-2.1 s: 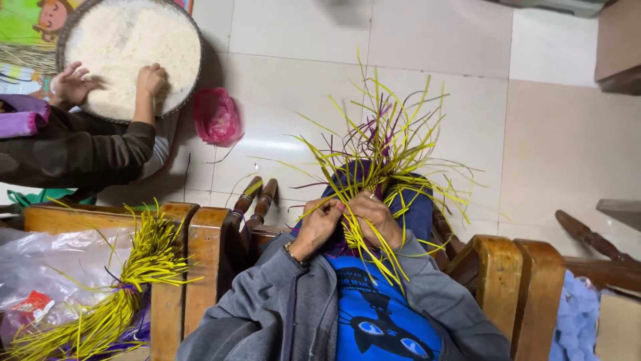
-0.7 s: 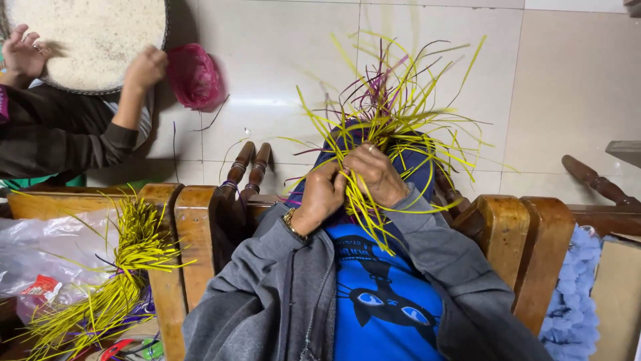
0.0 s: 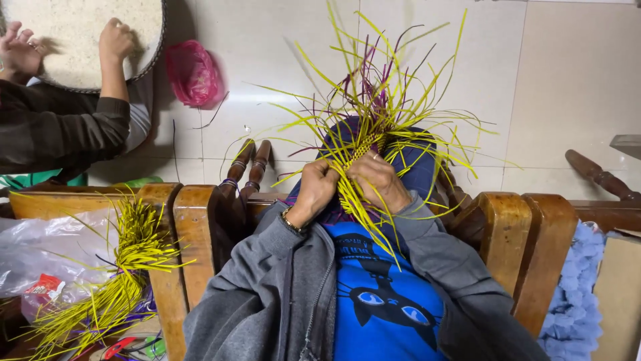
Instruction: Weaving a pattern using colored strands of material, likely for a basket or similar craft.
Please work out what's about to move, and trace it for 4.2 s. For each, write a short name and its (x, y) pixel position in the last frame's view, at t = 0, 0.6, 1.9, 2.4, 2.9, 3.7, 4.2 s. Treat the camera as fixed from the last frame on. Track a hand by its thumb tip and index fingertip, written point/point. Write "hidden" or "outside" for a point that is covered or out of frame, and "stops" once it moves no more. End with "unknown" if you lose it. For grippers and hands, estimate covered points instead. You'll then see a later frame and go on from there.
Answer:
yellow and purple woven piece: (361, 150) (364, 150) (361, 159) (360, 162) (363, 163) (352, 161) (344, 166)
left hand: (333, 170)/(338, 173) (343, 165)/(346, 165) (331, 165)/(332, 172) (321, 183)/(325, 182) (339, 176)/(335, 170) (337, 183)/(336, 177) (334, 187)/(335, 184)
right hand: (353, 172)/(348, 175) (351, 163)/(348, 163) (345, 202)/(351, 190) (348, 200)/(349, 189) (352, 201)/(351, 195) (332, 178)/(335, 167) (326, 184)/(328, 180)

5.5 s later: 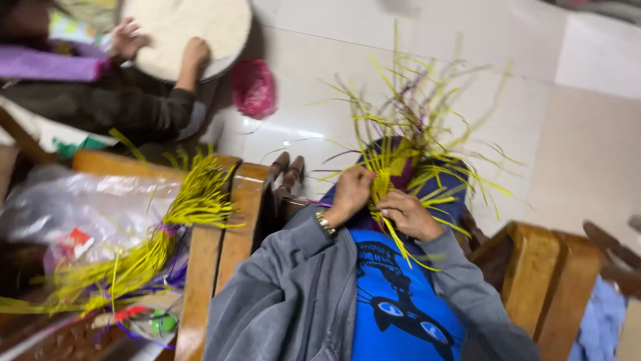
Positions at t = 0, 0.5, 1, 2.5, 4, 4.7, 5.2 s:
yellow and purple woven piece: (393, 172) (394, 176) (399, 179) (410, 166) (401, 171) (401, 173) (405, 164)
left hand: (371, 173)/(370, 178) (379, 179)/(379, 181) (387, 184)/(382, 184) (397, 171)/(384, 173) (378, 179)/(379, 180) (377, 179)/(384, 178) (384, 179)/(385, 176)
right hand: (381, 209)/(374, 207) (386, 210)/(387, 213) (399, 220)/(393, 221) (378, 189)/(381, 192) (399, 158)/(394, 154) (389, 181)/(389, 181) (395, 170)/(394, 168)

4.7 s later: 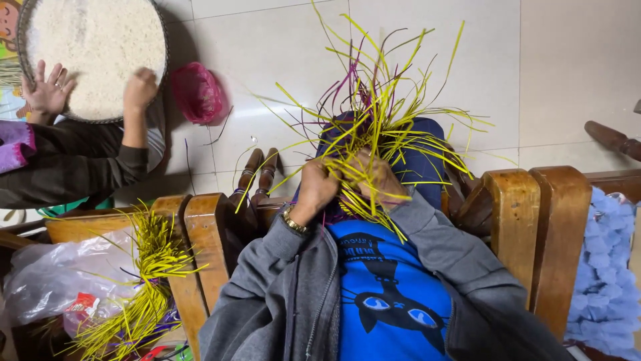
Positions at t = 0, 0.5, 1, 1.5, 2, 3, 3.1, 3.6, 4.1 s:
left hand: (336, 169)/(344, 165) (342, 168)/(343, 164) (347, 165)/(348, 157) (348, 160)/(353, 158) (332, 148)/(324, 162) (329, 176)/(333, 178) (328, 175)/(331, 177) (328, 174)/(335, 177) (331, 172)/(334, 167)
right hand: (341, 176)/(342, 175) (346, 160)/(344, 158) (342, 151)/(337, 154) (353, 156)/(355, 164) (361, 187)/(353, 194) (335, 169)/(333, 158) (334, 172)/(328, 161) (334, 169)/(330, 166) (335, 162)/(328, 162)

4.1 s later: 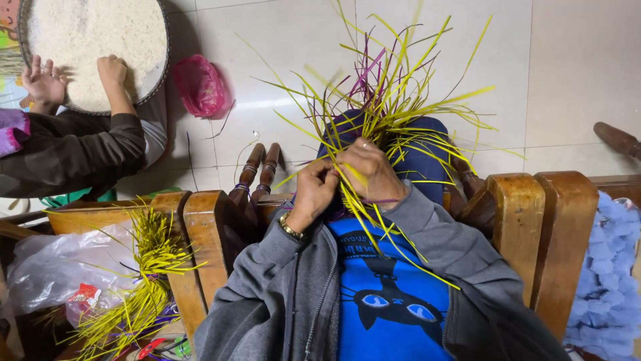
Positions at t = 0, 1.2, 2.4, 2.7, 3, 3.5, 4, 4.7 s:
left hand: (335, 170)/(338, 166) (337, 166)/(339, 171) (346, 165)/(348, 164) (346, 165)/(347, 167) (339, 156)/(340, 168) (333, 165)/(335, 170) (324, 183)/(328, 183) (336, 172)/(338, 170)
right hand: (340, 162)/(332, 162) (352, 168)/(340, 173) (355, 154)/(352, 159) (354, 157)/(353, 160) (344, 181)/(356, 169) (346, 197)/(355, 186) (348, 195)/(348, 176) (334, 166)/(331, 165)

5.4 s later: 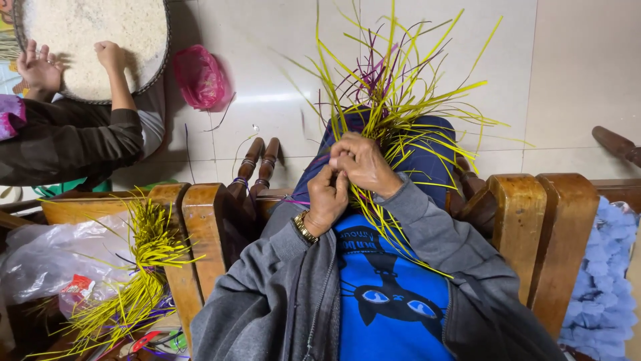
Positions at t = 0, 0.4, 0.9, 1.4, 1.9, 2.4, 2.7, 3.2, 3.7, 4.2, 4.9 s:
left hand: (339, 171)/(343, 174) (334, 167)/(340, 169) (343, 169)/(342, 165) (359, 161)/(353, 164) (356, 162)/(349, 160) (351, 163)/(359, 157) (356, 150)/(358, 154) (350, 156)/(348, 157) (352, 165)/(353, 159) (352, 160)/(354, 159) (357, 160)/(356, 153)
right hand: (333, 160)/(330, 160) (347, 174)/(343, 173) (351, 188)/(344, 188) (369, 165)/(368, 156) (364, 156)/(358, 150) (367, 156)/(357, 150) (359, 161)/(347, 161) (365, 162)/(371, 164) (369, 144)/(363, 148) (356, 157)/(363, 155) (366, 147)/(360, 144)

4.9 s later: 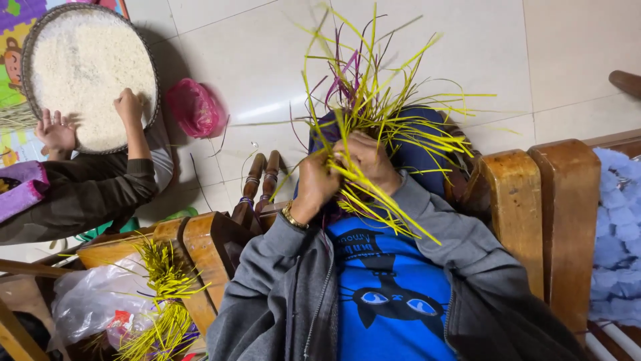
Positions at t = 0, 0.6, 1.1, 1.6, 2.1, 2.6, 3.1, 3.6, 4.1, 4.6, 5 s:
yellow and purple woven piece: (353, 156) (352, 155) (352, 153) (352, 154) (353, 152) (343, 151) (342, 161) (325, 172) (310, 181) (319, 175) (312, 177)
left hand: (338, 166)/(337, 159) (341, 164)/(344, 158) (344, 161)/(343, 161) (360, 155)/(355, 152) (354, 157)/(349, 154) (325, 165)/(318, 166) (326, 167)/(325, 168) (318, 176)/(319, 169) (301, 183)/(302, 174) (309, 183)/(314, 182) (308, 186)/(311, 179)
right hand: (336, 155)/(331, 152) (349, 175)/(350, 171) (351, 164)/(342, 160) (350, 164)/(350, 153) (354, 147)/(360, 149) (335, 167)/(342, 164) (339, 174)/(336, 165) (305, 173)/(307, 173) (293, 194)/(290, 191) (311, 189)/(309, 187) (307, 184)/(307, 180)

